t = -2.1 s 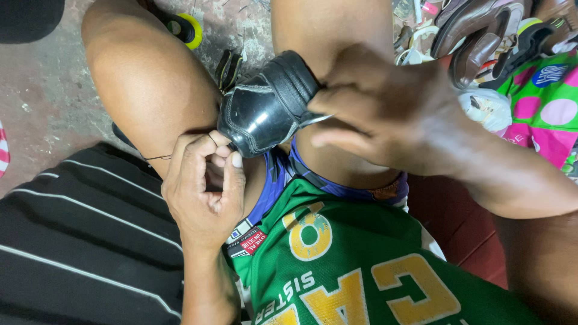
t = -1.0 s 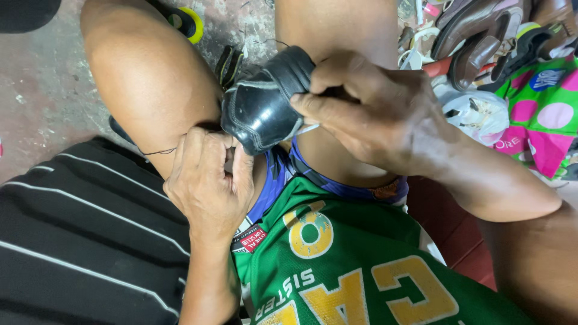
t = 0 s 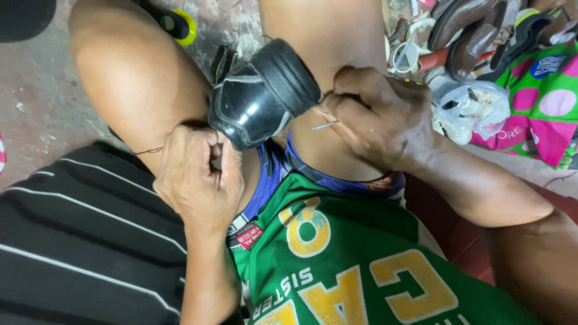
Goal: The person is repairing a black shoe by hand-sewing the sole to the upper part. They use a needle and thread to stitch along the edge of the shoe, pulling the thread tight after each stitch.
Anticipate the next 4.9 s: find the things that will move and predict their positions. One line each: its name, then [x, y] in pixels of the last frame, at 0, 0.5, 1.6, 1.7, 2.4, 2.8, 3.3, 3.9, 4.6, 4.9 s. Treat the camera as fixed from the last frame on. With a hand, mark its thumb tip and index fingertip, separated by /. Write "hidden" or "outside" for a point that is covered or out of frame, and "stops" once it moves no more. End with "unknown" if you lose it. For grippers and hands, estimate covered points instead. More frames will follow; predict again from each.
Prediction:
black leather shoe: [264, 95] [267, 97] [264, 84] [264, 84] [256, 80] [253, 80] [246, 77] [237, 75] [275, 73] [276, 68]
brass-handled sewing awl: [329, 125] hidden hidden hidden [432, 80] [304, 103] [301, 99] [337, 94] [385, 89] [388, 82]
black thread: [152, 150] [153, 149] [171, 138] [171, 148] [358, 74] [370, 65] [370, 65] [242, 113] [130, 155] [106, 147]
left hand: [231, 131]/[219, 140] [239, 134]/[225, 140] [266, 113]/[272, 111] [268, 114]/[275, 106] [255, 112]/[254, 97] [260, 117]/[255, 100] [262, 114]/[258, 96] [266, 116]/[263, 105] [45, 192]/[54, 190] [250, 126]/[249, 112]
right hand: [321, 108]/[329, 98] [373, 137]/[385, 128] [406, 47]/[407, 60] [495, 33]/[484, 48] [444, 83]/[429, 73] [339, 108]/[311, 89] [343, 111]/[306, 87] [320, 108]/[317, 106] [360, 91]/[372, 81] [365, 87]/[373, 73]

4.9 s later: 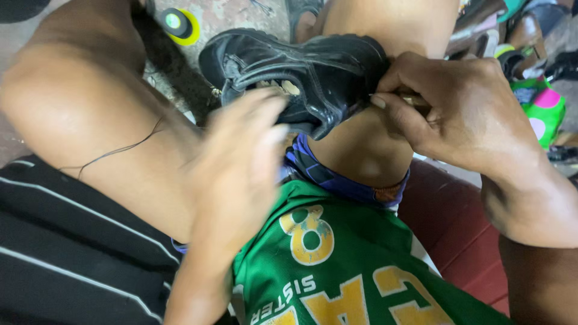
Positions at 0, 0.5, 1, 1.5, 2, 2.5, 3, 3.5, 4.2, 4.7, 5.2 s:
black leather shoe: [294, 77] [295, 81] [278, 92] [276, 90] [280, 96] [279, 95] [285, 82] stops
brass-handled sewing awl: [402, 97] [400, 103] [334, 114] [329, 119] [355, 128] [380, 136] [403, 143] [422, 118] [356, 100] [354, 135] [333, 139]
black thread: [122, 149] [147, 133] hidden hidden hidden hidden [369, 103] [384, 98] [365, 103] [350, 126] [324, 132]
left hand: [268, 133]/[267, 119] [234, 155]/[245, 152] [279, 117]/[292, 113] [288, 129]/[300, 125] [286, 136]/[289, 134] [287, 123]/[293, 124] [243, 142]/[231, 120] [357, 120]/[359, 106] [352, 121]/[351, 114] [307, 121]/[292, 91] [357, 155]/[334, 66]
right hand: [380, 101]/[387, 89] [380, 106]/[389, 93] [348, 119]/[367, 114] [341, 123]/[365, 122] [372, 128]/[358, 114] [381, 102]/[414, 83] [393, 127]/[442, 107] [379, 131]/[434, 113] [373, 105]/[423, 98] [357, 143]/[380, 131] [343, 139]/[344, 131]

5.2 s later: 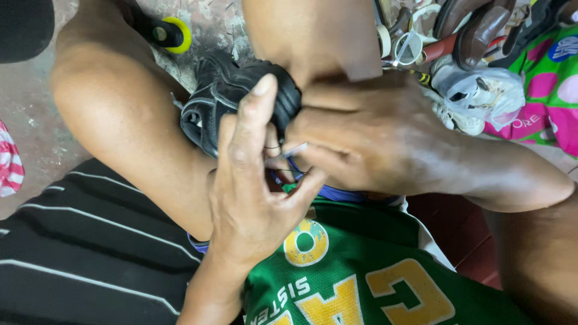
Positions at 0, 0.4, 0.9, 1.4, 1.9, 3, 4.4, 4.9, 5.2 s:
black leather shoe: [230, 99] [227, 102] [245, 113] [244, 113] [230, 108] [240, 102] [252, 122] [269, 112] [276, 109]
brass-handled sewing awl: [296, 149] [319, 142] [354, 131] [311, 125] [309, 120] [354, 90] [240, 78] [268, 49] [250, 70]
black thread: [273, 149] [311, 50] [317, 135] [210, 158] [170, 167] [121, 170] stops
left hand: [327, 161]/[259, 87] [335, 168]/[245, 82] [189, 164]/[183, 151] [240, 142]/[231, 157] [113, 210]/[117, 234] [269, 160]/[269, 136] [279, 173]/[279, 168] [285, 165]/[287, 156] [295, 168]/[293, 157]
right hand: [308, 147]/[306, 140] [495, 94]/[496, 59] [367, 135]/[331, 101] [278, 158]/[280, 98] [273, 148]/[278, 96] [306, 107]/[313, 95] [245, 88]/[250, 77] [278, 72]/[277, 65] [278, 81]/[268, 69]

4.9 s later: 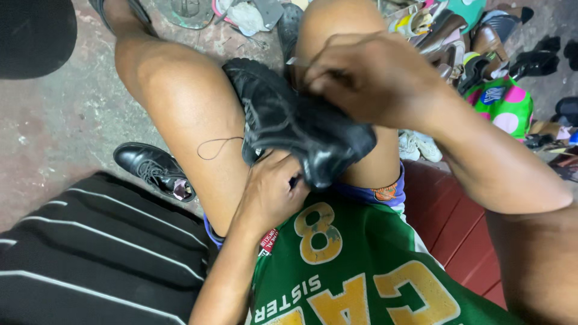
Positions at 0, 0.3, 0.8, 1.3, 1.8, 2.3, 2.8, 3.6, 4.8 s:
black leather shoe: [296, 125] [296, 124] [257, 131] [250, 123] [276, 114] [268, 90] [250, 63] [254, 77] [261, 86]
brass-handled sewing awl: [312, 69] [294, 84] [367, 115] [378, 100] [393, 94] [429, 111] [387, 122] [405, 116] [399, 126]
black thread: [217, 146] [217, 146] [217, 146] hidden hidden hidden hidden [350, 110] [341, 131]
left hand: [304, 175]/[309, 166] [307, 180]/[306, 169] [304, 178]/[307, 150] [289, 170]/[284, 148] [285, 154]/[278, 122] [289, 130]/[286, 101] [303, 122]/[288, 101] [323, 116]/[294, 110] [299, 135]/[272, 131]
right hand: [318, 89]/[316, 83] [318, 96]/[310, 85] [329, 120]/[328, 108] [344, 101]/[331, 98] [368, 101]/[348, 95] [385, 116]/[388, 92] [366, 113]/[380, 93] [379, 108]/[394, 109] [374, 128]/[370, 130]

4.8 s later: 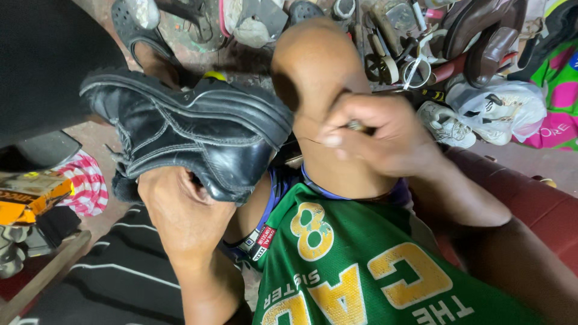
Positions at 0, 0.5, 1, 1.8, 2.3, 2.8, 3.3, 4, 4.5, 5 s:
black leather shoe: [191, 131] [201, 133] [248, 123] [245, 129] [246, 127] [244, 123] [235, 120] [237, 125] [250, 127] [246, 125]
brass-handled sewing awl: [359, 127] [358, 130] [358, 133] [344, 151] [357, 145] [332, 139] [303, 134] [293, 58] [525, 55] [367, 126]
black thread: [307, 140] [299, 104] [290, 65] [310, 148] [318, 139] hidden hidden hidden [347, 107] [340, 95]
left hand: [239, 163]/[212, 165] [243, 173]/[208, 188] [264, 164]/[243, 179] [258, 150]/[254, 152] [245, 175]/[253, 146] [268, 162]/[266, 151] [283, 156]/[283, 134] [267, 149]/[268, 135] [256, 168]/[269, 145] [264, 152]/[262, 160]
right hand: [330, 135]/[329, 137] [458, 55]/[464, 32] [334, 151]/[350, 132] [311, 156]/[322, 152] [333, 158]/[339, 158] [357, 137]/[363, 158] [272, 137]/[295, 140] [271, 72]/[284, 93] [551, 23]/[521, 53] [376, 134]/[368, 118]

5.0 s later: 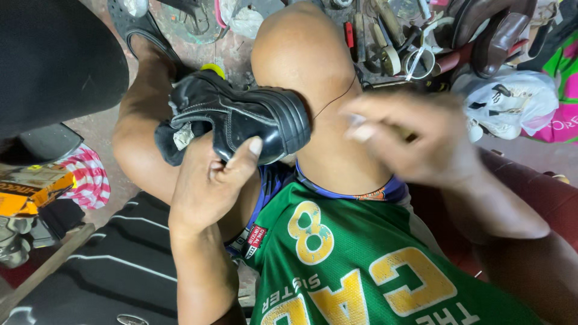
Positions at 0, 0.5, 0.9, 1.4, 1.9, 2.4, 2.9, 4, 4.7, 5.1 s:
black leather shoe: [239, 117] [229, 112] [222, 108] [218, 99] [247, 111] [245, 109] [240, 112] [236, 123] [239, 121] [240, 118]
brass-handled sewing awl: [359, 119] [298, 131] [294, 123] [320, 121] [347, 120] [344, 116] [340, 118] [333, 120] [335, 118] [333, 114]
black thread: [336, 97] [336, 97] [336, 97] [336, 97] [188, 165] [355, 69] [355, 69] hidden hidden [196, 192]
left hand: [257, 145]/[256, 153] [264, 140]/[260, 138] [274, 130]/[271, 125] [277, 128]/[272, 126] [143, 207]/[143, 208] [261, 153]/[258, 147] [260, 151]/[257, 146] [252, 178]/[238, 153] [252, 166]/[239, 158] [182, 190]/[191, 187]
right hand: [369, 127]/[361, 111] [332, 135]/[305, 123] [328, 137]/[306, 115] [305, 139]/[296, 119] [333, 119]/[341, 115] [327, 118]/[333, 111] [318, 120]/[324, 113] [311, 125]/[316, 115] stops

